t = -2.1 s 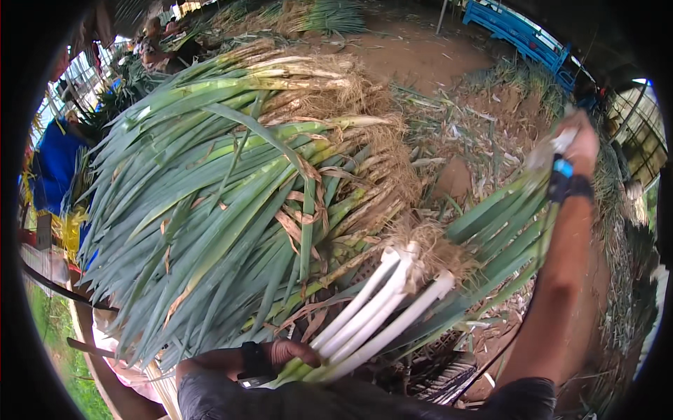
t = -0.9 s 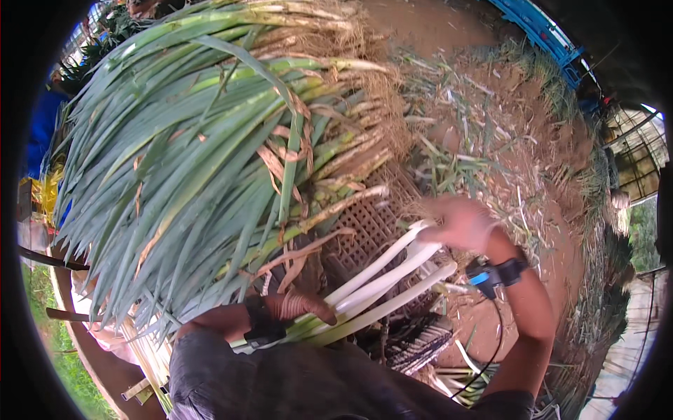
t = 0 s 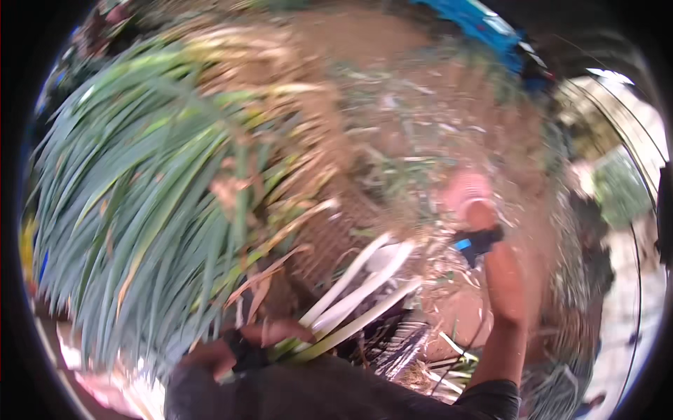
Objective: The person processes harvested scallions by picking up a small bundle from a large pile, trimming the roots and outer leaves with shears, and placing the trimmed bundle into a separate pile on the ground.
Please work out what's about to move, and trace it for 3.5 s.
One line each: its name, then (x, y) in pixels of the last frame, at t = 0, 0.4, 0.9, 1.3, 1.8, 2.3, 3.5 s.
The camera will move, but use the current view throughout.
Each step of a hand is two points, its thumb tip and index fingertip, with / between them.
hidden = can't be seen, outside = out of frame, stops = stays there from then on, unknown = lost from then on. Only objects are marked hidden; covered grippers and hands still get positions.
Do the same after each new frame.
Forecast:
bundle of peeled scallions: (339, 310) (360, 316) (356, 315) (338, 313) (359, 325) (343, 312) (472, 289)
left hand: (317, 335)/(323, 338) (322, 338)/(324, 343) (321, 341)/(328, 339) (319, 329)/(327, 329) (329, 349)/(336, 339) (316, 344)/(325, 328) (295, 160)/(310, 154)
right hand: (438, 209)/(460, 208) (424, 270)/(427, 260) (524, 181)/(526, 183) (413, 293)/(420, 250) (448, 296)/(456, 267) (528, 238)/(557, 223) (528, 344)/(547, 313)

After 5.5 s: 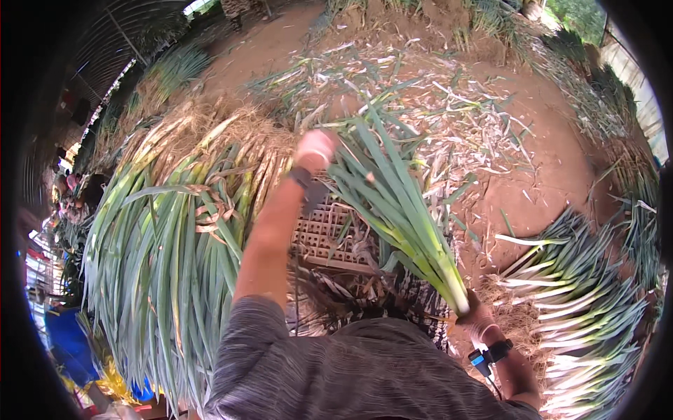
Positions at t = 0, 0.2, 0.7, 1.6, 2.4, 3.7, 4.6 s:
bundle of unpeeled scallions: hidden hidden hidden hidden hidden (257, 247) (271, 204)
left hand: (336, 148)/(337, 147) (262, 91)/(261, 90) (364, 223)/(358, 212) (305, 186)/(326, 183) (453, 154)/(480, 146) (265, 233)/(246, 213) (297, 200)/(277, 193)
right hand: (459, 316)/(465, 288) (454, 312)/(459, 285) (449, 317)/(450, 291) (466, 281)/(470, 258) unknown

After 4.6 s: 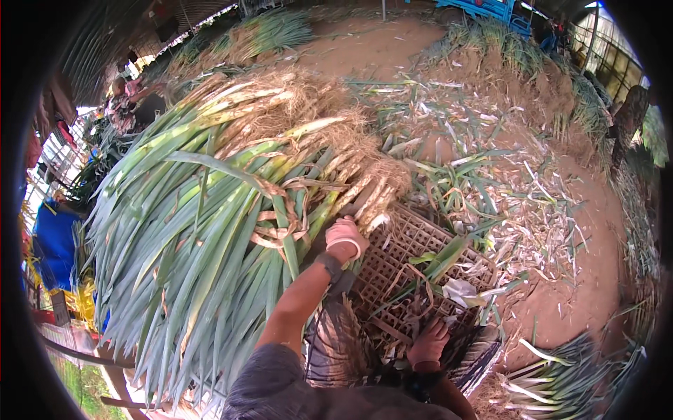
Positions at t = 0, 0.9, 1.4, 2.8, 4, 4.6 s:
bundle of unpeeled scallions: (334, 229) (356, 209) (294, 256) (354, 286) (345, 309) (363, 295)
dark metal trimming tool: (416, 317) (412, 323) (420, 320) (418, 334) hidden (419, 363)
left hand: (364, 237)/(345, 219) (369, 217)/(354, 196) (330, 231)/(319, 194) (395, 299)/(399, 279) (403, 307)/(397, 295) (407, 312)/(393, 296)
right hand: (410, 340)/(439, 315) (416, 330)/(438, 311) (409, 337)/(439, 307) (401, 357)/(413, 328) (434, 380)/(432, 367) (411, 390)/(428, 356)

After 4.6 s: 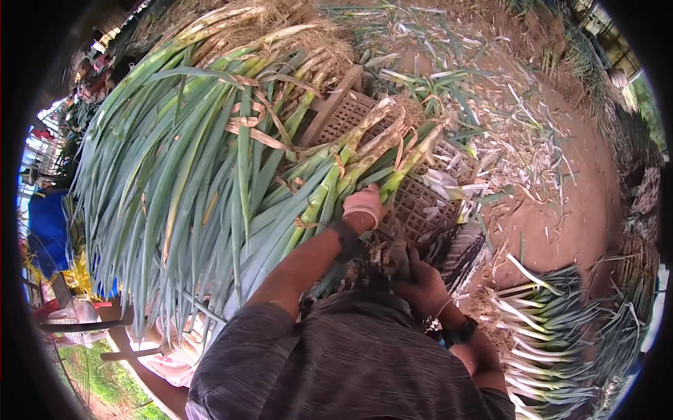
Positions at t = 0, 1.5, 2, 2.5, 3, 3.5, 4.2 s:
bundle of unpeeled scallions: (339, 189) (315, 212) (317, 215) (321, 189) (334, 192) (336, 186) (318, 196)
dark metal trimming tool: (400, 254) hidden hidden (408, 187) (410, 200) (415, 179) (371, 246)
left hand: (384, 204)/(369, 189) (363, 221)/(359, 216) (365, 223)/(361, 214) (356, 219)/(347, 209) (374, 230)/(353, 218) (368, 228)/(354, 217) (320, 218)/(317, 202)
right hand: (394, 284)/(410, 248) (405, 256)/(419, 232) (411, 209)/(420, 197) (398, 211)/(414, 190) (397, 225)/(424, 197) (406, 202)/(428, 184) (371, 284)/(387, 237)

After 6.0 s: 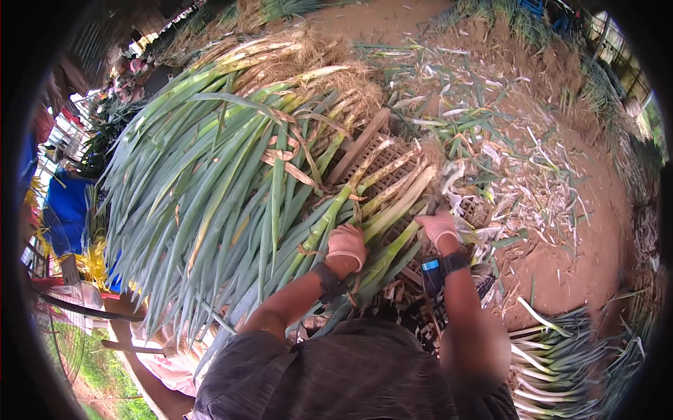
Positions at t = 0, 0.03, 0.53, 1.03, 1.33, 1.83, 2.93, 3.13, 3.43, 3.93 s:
bundle of unpeeled scallions: (352, 226) (354, 224) (350, 227) (355, 227) (356, 229) (344, 242) (355, 238) (351, 237) (346, 241) (347, 241)
dark metal trimming tool: (434, 205) (437, 206) (423, 213) (414, 269) (423, 238) (398, 311) (422, 241) (419, 238) (392, 305) (405, 271)
left hand: (363, 246)/(352, 232) (364, 246)/(352, 232) (363, 258)/(357, 242) (389, 260)/(376, 248) (388, 262)/(378, 251) (371, 265)/(362, 248) (370, 266)/(360, 258) (368, 266)/(360, 252) (361, 259)/(362, 239) (354, 251)/(355, 236)
right hand: (415, 221)/(434, 209) (417, 221)/(436, 209) (409, 229)/(428, 218) (405, 295)/(424, 263) (410, 268)/(429, 244) (403, 348)/(411, 308) (410, 266)/(426, 246) (411, 265)/(427, 242) (402, 342)/(408, 300) (402, 307)/(418, 269)

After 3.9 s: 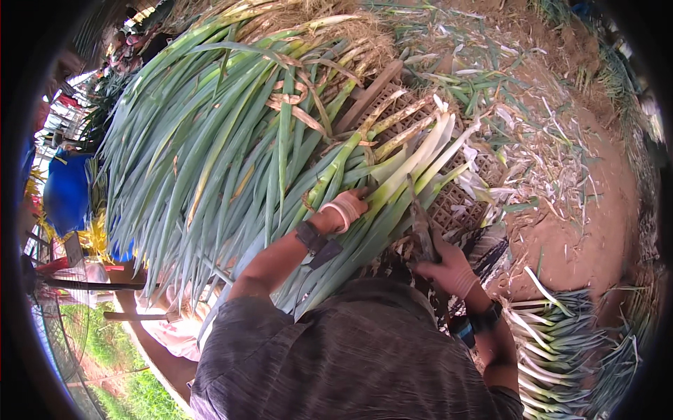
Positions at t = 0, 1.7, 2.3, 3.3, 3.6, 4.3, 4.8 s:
bundle of unpeeled scallions: (360, 191) (367, 179) (387, 186) (365, 178) (362, 173) (356, 179) (358, 181)
dark metal trimming tool: (421, 226) (435, 177) (423, 236) (404, 178) (428, 174) (413, 187) (415, 170)
left hand: (366, 202)/(368, 187) (383, 199)/(376, 184) outside (363, 168)/(364, 157) (361, 174)/(360, 166) (356, 195)/(350, 190) (357, 204)/(345, 195)
right hand: (416, 264)/(434, 225) (429, 200)/(435, 186) (420, 282)/(434, 236) (395, 203)/(417, 178) (414, 200)/(432, 182) (399, 216)/(423, 195) (402, 195)/(427, 174)

